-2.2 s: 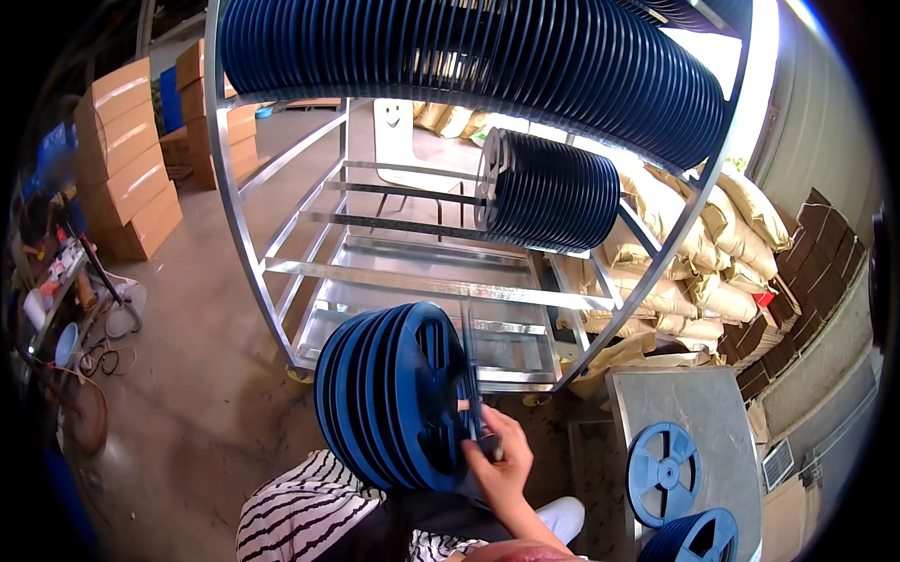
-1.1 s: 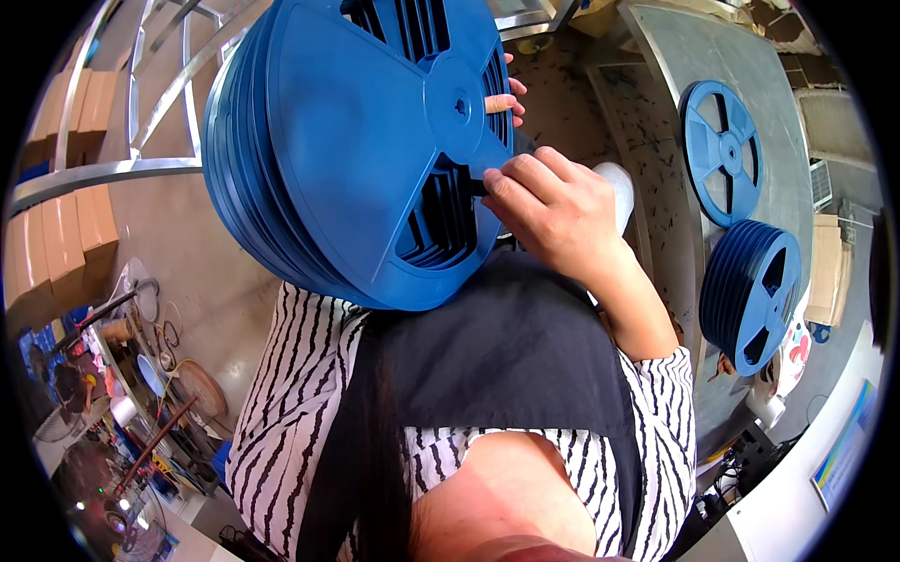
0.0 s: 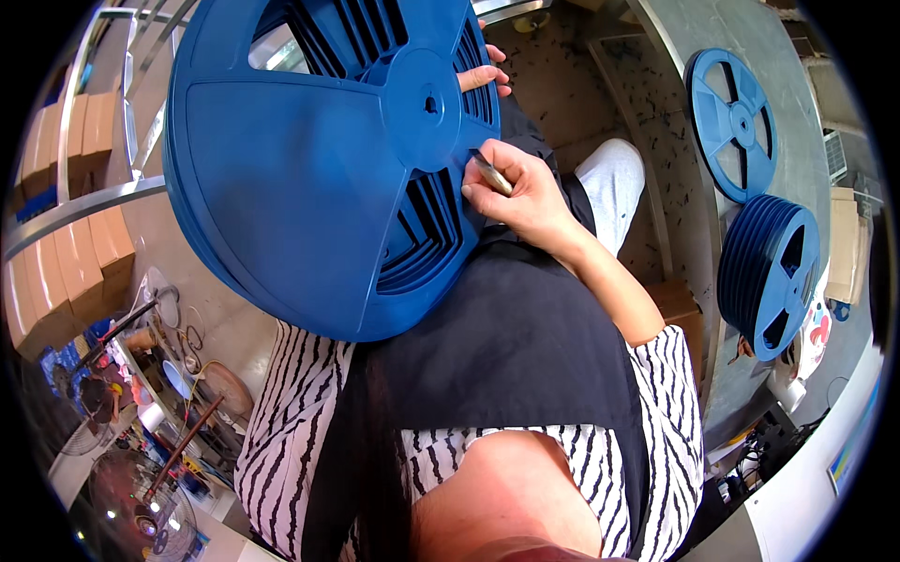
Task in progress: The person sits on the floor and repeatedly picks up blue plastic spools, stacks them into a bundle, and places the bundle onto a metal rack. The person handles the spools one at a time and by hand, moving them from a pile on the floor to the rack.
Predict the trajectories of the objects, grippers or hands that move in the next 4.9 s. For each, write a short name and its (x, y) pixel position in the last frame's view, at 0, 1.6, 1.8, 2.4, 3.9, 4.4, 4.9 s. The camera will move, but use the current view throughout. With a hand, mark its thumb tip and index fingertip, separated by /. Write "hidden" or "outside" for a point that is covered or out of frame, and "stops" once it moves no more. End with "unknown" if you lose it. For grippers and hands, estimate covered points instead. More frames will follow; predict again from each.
stack of blue plastic spools: (337, 155) (419, 127) (423, 129) (436, 106) (626, 191) (606, 164) (620, 176)
small metal trimming knife: (491, 174) (555, 78) (566, 75) hidden hidden hidden hidden
blue plastic spool: hidden hidden hidden hidden (625, 188) (603, 150) (567, 122)
left hand: (493, 69)/(486, 28) (298, 95)/(312, 80) (277, 125)/(313, 94) (308, 89)/(354, 77) (507, 128)/(514, 115) (577, 170)/(564, 116) (550, 120)/(542, 74)
right hand: (468, 193)/(478, 190) (543, 72)/(522, 60) (554, 68)/(530, 55) (567, 41)/(553, 37) (672, 297)/(679, 266) (659, 260)/(662, 229) (656, 251)/(646, 223)

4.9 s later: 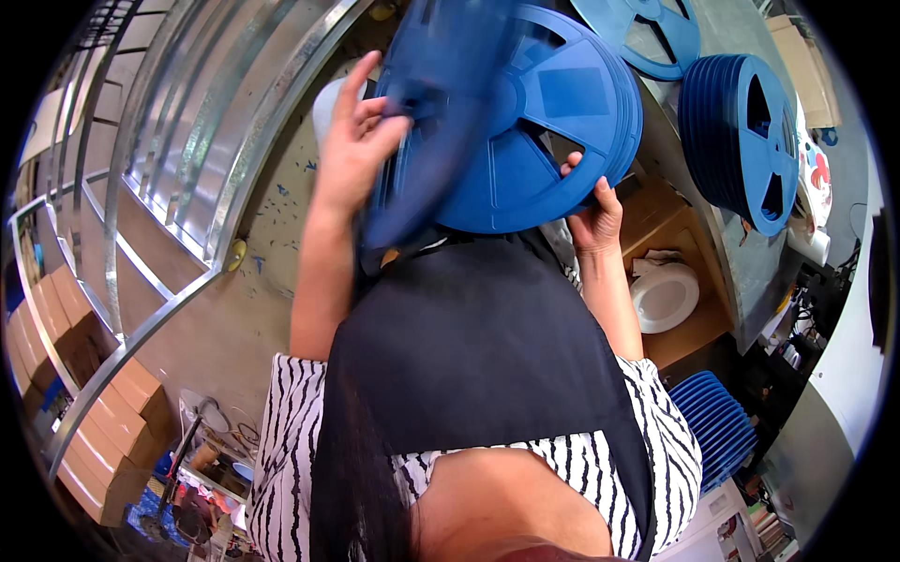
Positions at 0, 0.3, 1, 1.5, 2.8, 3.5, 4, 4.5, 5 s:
stack of blue plastic spools: (527, 119) (502, 113) (503, 110) (511, 111) (507, 122) (525, 114) (526, 112) (525, 114) (512, 117)
blue plastic spool: (429, 105) (257, 135) (270, 141) hidden (472, 112) (287, 101) (293, 119) (296, 124) (482, 108)
left hand: (405, 119)/(381, 71) (229, 185)/(285, 131) (238, 200)/(314, 129) unknown
right hand: (601, 180)/(580, 153) (608, 181)/(584, 158) (607, 180)/(592, 157) (606, 181)/(593, 159) (576, 188)/(566, 159) (589, 188)/(576, 152) (599, 182)/(579, 150) (598, 185)/(580, 154) (584, 192)/(567, 155)

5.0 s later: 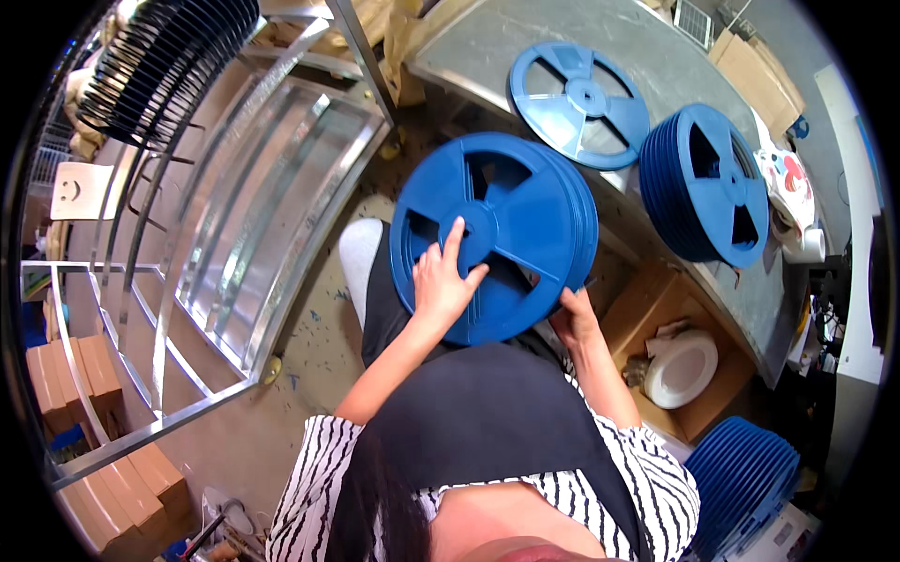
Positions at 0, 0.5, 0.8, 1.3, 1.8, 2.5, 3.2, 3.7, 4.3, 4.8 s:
stack of blue plastic spools: (499, 239) (495, 236) (501, 232) (499, 227) (493, 228) (466, 234) (480, 231) (451, 207) (443, 197) (406, 214)
blue plastic spool: (475, 236) outside outside outside hidden hidden hidden hidden hidden hidden
blue plastic spool: hidden (475, 238) (480, 239) (478, 235) (472, 233) (433, 230) (297, 274) (236, 314) (276, 305) (362, 244)
left hand: (480, 271)/(457, 220) outside outside outside (353, 34)/(364, 33) (440, 262)/(390, 208) (278, 317)/(327, 266) (237, 366)/(258, 298) (287, 330)/(310, 278) (391, 266)/(338, 231)
right hand: (565, 289)/(550, 261) (566, 294)/(552, 277) (568, 299)/(555, 286) (566, 293)/(552, 282) (571, 292)/(552, 283) (555, 281)/(539, 264) (560, 289)/(543, 269) (561, 265)/(540, 244) (528, 266)/(514, 235) (442, 328)/(437, 288)

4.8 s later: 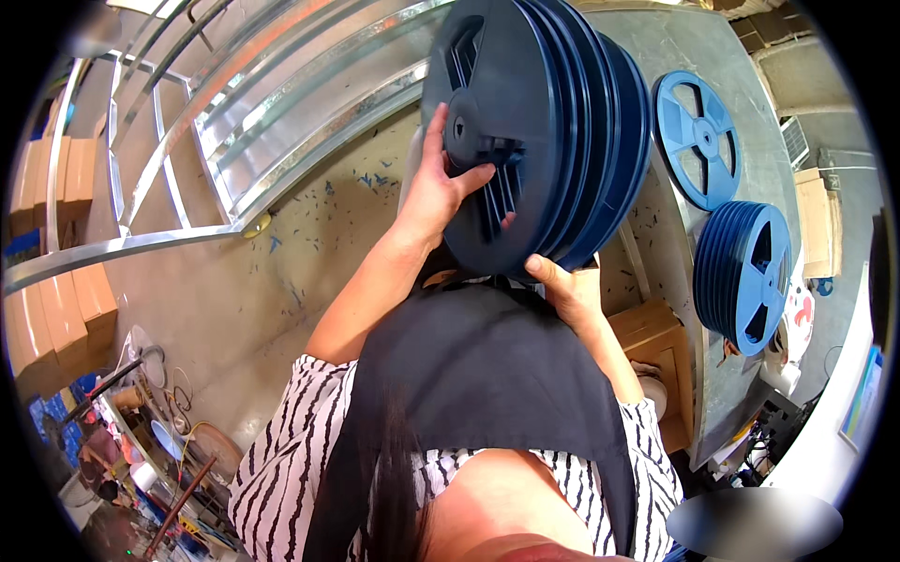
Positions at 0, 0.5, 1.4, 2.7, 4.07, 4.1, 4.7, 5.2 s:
stack of blue plastic spools: (541, 133) (573, 140) (643, 130) (471, 118) (404, 132) (403, 132) (386, 129) (380, 124)
blue plastic spool: hidden hidden hidden (519, 113) (664, 175) (667, 171) (656, 157) (646, 117)
left hand: (492, 171)/(446, 109) (323, 189)/(388, 137) (307, 191)/(362, 130) (511, 155)/(508, 126) (410, 175)/(454, 130) (410, 175)/(453, 131) (373, 170)/(425, 138) (396, 149)/(423, 125)
right hand: (526, 258)/(528, 217) (601, 255)/(587, 200) (699, 279)/(701, 237) (473, 277)/(480, 208) (743, 274)/(730, 230) (742, 273)/(731, 230) (715, 265)/(715, 235) (727, 238)/(714, 200)

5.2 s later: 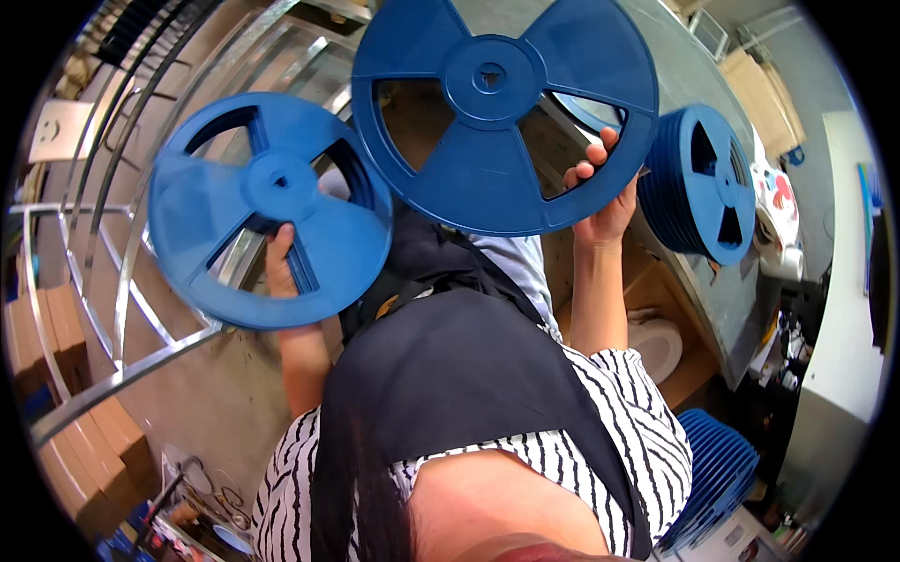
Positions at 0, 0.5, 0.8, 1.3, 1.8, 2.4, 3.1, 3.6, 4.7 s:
stack of blue plastic spools: (271, 208) (242, 211) (209, 236) (48, 218) (95, 67) (96, 62) (115, 64) (114, 60) (107, 60)
small metal trimming knife: hidden (293, 358) (275, 383) (106, 218) (112, 158) (124, 110) (190, 81) (203, 84) (113, 42)
blue plastic spool: (496, 84) (241, 193) (211, 220) (61, 177) hidden hidden hidden hidden hidden
left hand: (289, 225)/(311, 190) (293, 229)/(302, 194) (271, 244)/(268, 213) (91, 188)/(78, 186) (107, 75)/(114, 63) (106, 63)/(116, 53) (101, 87)/(114, 74) (101, 81)/(115, 72) (109, 111)/(123, 91)
right hand: (638, 162)/(604, 130) (294, 331)/(260, 311) (276, 353)/(244, 336) (99, 241)/(74, 223) (118, 75)/(111, 51) (130, 100)/(102, 89) (192, 71)/(177, 64) (209, 73)/(193, 70) (118, 39)/(119, 29)

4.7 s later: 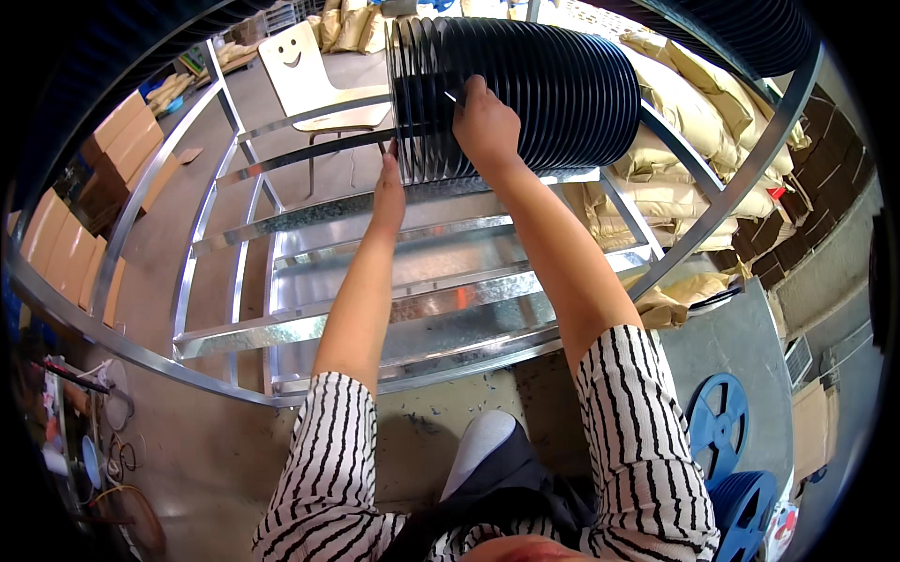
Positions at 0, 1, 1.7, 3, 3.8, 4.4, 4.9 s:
stack of blue plastic spools: (426, 101) (426, 101) (409, 102) (413, 103) (461, 101) stops
small metal trimming knife: (454, 98) (789, 377) hidden (753, 397) (746, 267) (740, 249) (728, 233)
dark blue plastic spool: (461, 96) (694, 256) (671, 341) (679, 323) (697, 206) (692, 193) (680, 183)
left hand: (384, 153)/(400, 145) (385, 160)/(392, 150) (390, 128)/(407, 127) (356, 80)/(386, 84) (335, 204)/(360, 179) (346, 269)/(363, 237) (346, 275)/(363, 245)
right hand: (460, 102)/(470, 93) (776, 350)/(786, 338) (721, 400)/(727, 391) (728, 380)/(728, 373) (743, 244)/(751, 243) (735, 229)/(745, 227) (723, 211)/(732, 209)

